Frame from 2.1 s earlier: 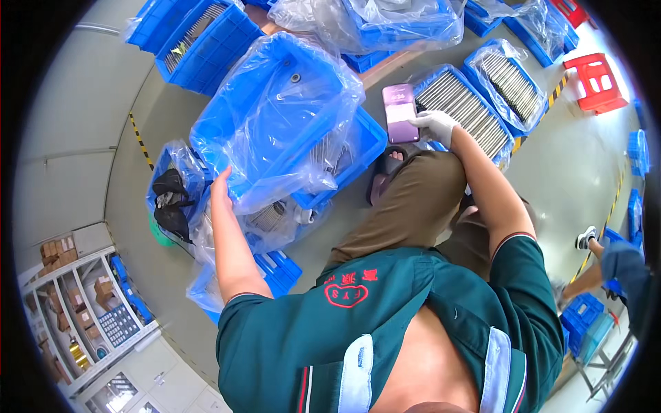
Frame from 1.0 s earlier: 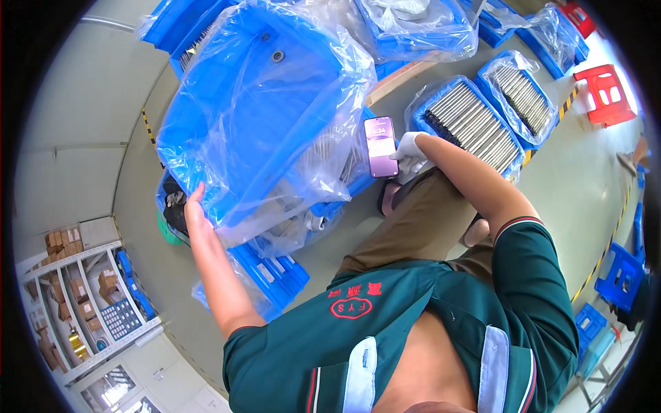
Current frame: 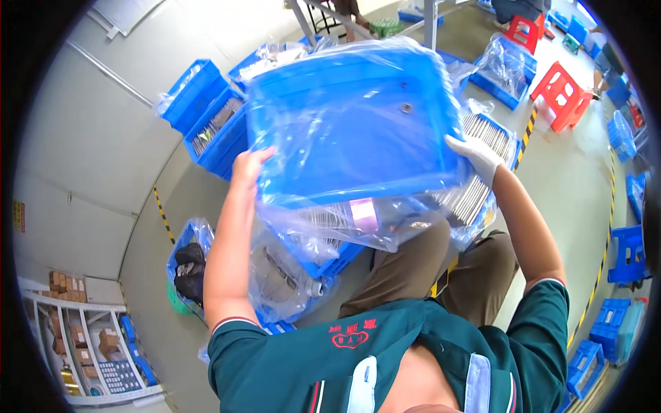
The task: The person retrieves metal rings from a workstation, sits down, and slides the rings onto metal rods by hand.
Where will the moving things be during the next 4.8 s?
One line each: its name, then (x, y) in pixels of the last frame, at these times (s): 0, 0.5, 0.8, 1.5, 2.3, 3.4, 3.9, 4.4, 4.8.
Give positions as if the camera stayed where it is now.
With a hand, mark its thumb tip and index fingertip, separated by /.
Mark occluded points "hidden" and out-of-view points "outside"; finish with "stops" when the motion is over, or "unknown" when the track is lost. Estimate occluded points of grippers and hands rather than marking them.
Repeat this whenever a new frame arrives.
blue plastic-lined bin: (353, 126) (527, 177) (558, 269) (503, 283) (513, 261) (515, 254) stops
large metal ring: (407, 107) (407, 107) (407, 107) (407, 107) (407, 107) (407, 107) (407, 107) (490, 296) (491, 295)
left hand: (272, 149)/(275, 149) (434, 66)/(412, 58) (431, 164)/(430, 160) (424, 190)/(422, 187) (427, 193)/(425, 191) (415, 194)/(417, 191) stops
right hand: (448, 137)/(446, 145) (560, 250)/(558, 249) (547, 316)/(546, 316) (477, 323)/(473, 331) (474, 296)/(470, 296) (500, 303)/(498, 304) (497, 300)/(497, 302) (491, 297)/(492, 297) (490, 294)/(493, 296)

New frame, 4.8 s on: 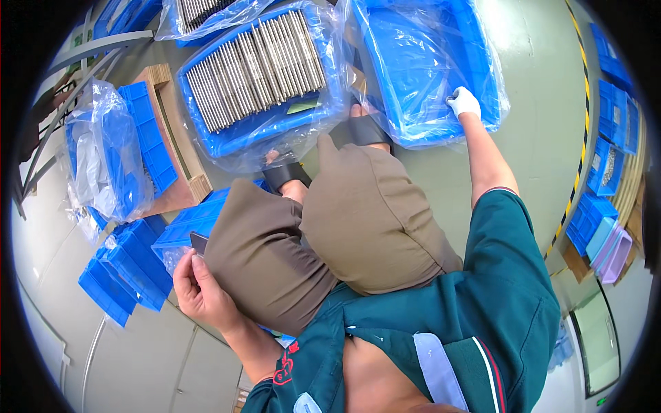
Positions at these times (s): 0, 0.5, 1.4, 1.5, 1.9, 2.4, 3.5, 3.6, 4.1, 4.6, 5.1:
large metal ring: (450, 98) (447, 98) (440, 82) (441, 78) (447, 90) (456, 74) hidden hidden (313, 283) (464, 92) (429, 94)
left hand: (194, 261)/(191, 252) (192, 262)/(189, 253) (194, 256)/(190, 248) (195, 253)/(192, 246) (194, 247)/(194, 239) (168, 259)/(179, 234) (249, 241)/(310, 229) (251, 239)/(312, 228) (253, 243)/(307, 238) (236, 235)/(251, 221) (218, 161)/(238, 157)
right hand: (448, 100)/(455, 97) (445, 99)/(450, 97) (449, 80)/(443, 72) (450, 76)/(441, 68) (452, 77)/(445, 71) (468, 59)/(462, 56) (294, 258)/(284, 241) (302, 247)/(293, 228) (314, 258)/(303, 236) (471, 74)/(463, 69) (417, 84)/(412, 84)

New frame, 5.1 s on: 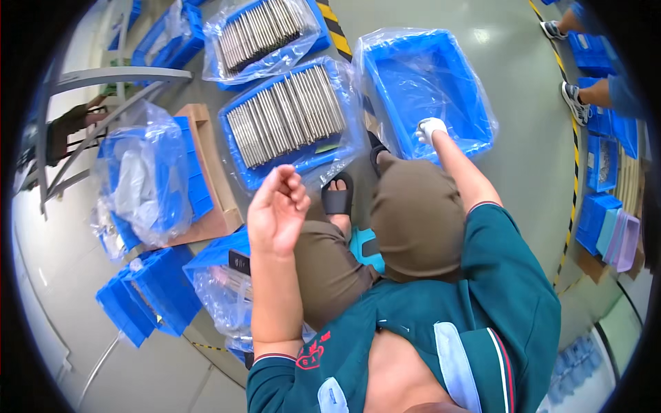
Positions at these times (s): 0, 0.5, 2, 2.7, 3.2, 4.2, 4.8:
left hand: (271, 176)/(286, 174) (286, 116)/(315, 109) unknown
right hand: (414, 124)/(409, 125) (417, 129)/(425, 129) unknown

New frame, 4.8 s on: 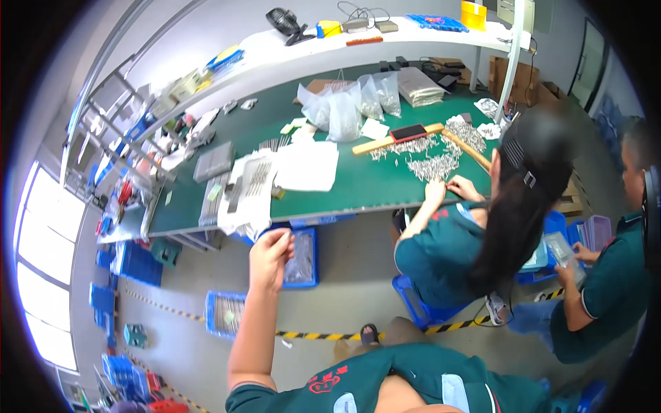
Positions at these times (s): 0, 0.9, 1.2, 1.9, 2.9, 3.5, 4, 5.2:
left hand: (283, 237)/(284, 234) (358, 45)/(356, 44) (361, 42)/(360, 40) (360, 41)/(359, 37) (355, 275)/(356, 272) (416, 339)/(413, 333) (505, 347)/(501, 343) (570, 299)/(569, 297)
right hand: (478, 322)/(477, 322) (421, 217)/(421, 216) (418, 212)/(420, 211) (442, 199)/(445, 193) (344, 382)/(340, 382) (385, 408)/(380, 405) outside (550, 394)/(545, 395)

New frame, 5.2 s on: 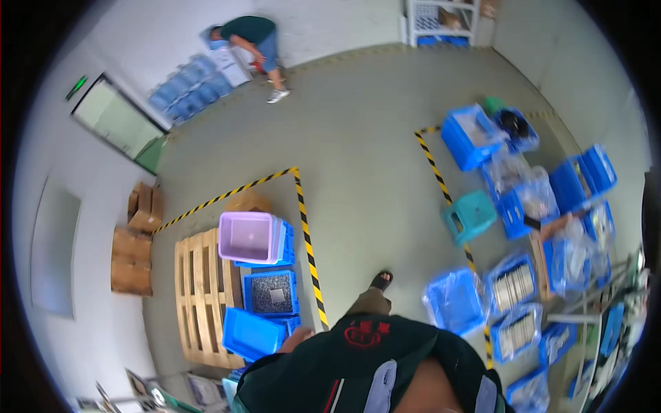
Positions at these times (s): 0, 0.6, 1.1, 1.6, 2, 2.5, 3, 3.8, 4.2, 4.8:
large metal ring: hidden hidden hidden hidden hidden (459, 284) hidden hidden (505, 294) (533, 259)
left hand: (314, 335)/(311, 338) (378, 205)/(376, 208) (420, 189)/(420, 188) (522, 211)/(518, 211) (534, 224)/(531, 224) (500, 256)/(498, 257) (500, 270)/(500, 270) (526, 280)/(518, 281) (525, 275)/(520, 277) (539, 260)/(534, 266)
right hand: (445, 325)/(444, 326) (427, 343)/(424, 345) (459, 309)/(449, 311) (438, 301)/(432, 302) (485, 262)/(478, 263) (452, 273)/(448, 271) (452, 283)/(451, 283) (511, 288)/(507, 292) (520, 278)/(519, 283) (443, 288)/(439, 292)

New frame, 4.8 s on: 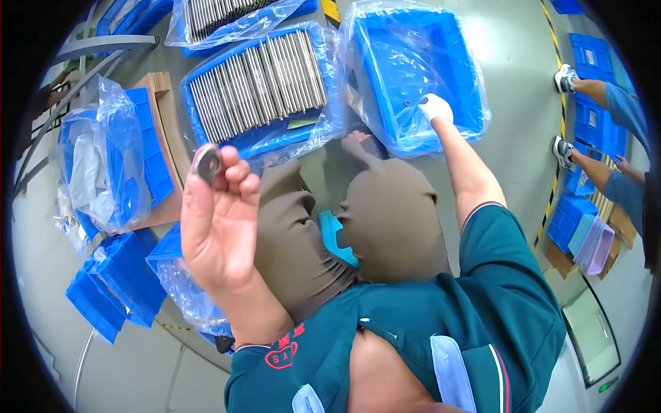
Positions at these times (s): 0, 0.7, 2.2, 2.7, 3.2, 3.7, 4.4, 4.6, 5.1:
large metal ring: (209, 163) (205, 217) (371, 142) (388, 197) (378, 212) (365, 226) (363, 200) (356, 201) (340, 200)
small metal ring: (407, 103) hidden hidden (278, 135) hidden hidden hidden hidden hidden
left hand: (189, 183)/(211, 144) (183, 242)/(194, 209) (301, 228)/(304, 203) (308, 263)/(310, 232) (302, 263)/(306, 232) (299, 264)/(306, 233) (297, 261)/(308, 228) (286, 265)/(297, 232) (263, 266)/(277, 237)
right hand: (419, 104)/(422, 99) (410, 99)/(413, 98) (291, 103)/(295, 94) (297, 119)/(297, 118) (282, 136)/(289, 118) (283, 127)/(295, 122) (306, 68)/(316, 63) (315, 70)/(326, 65) (306, 74)/(324, 65)

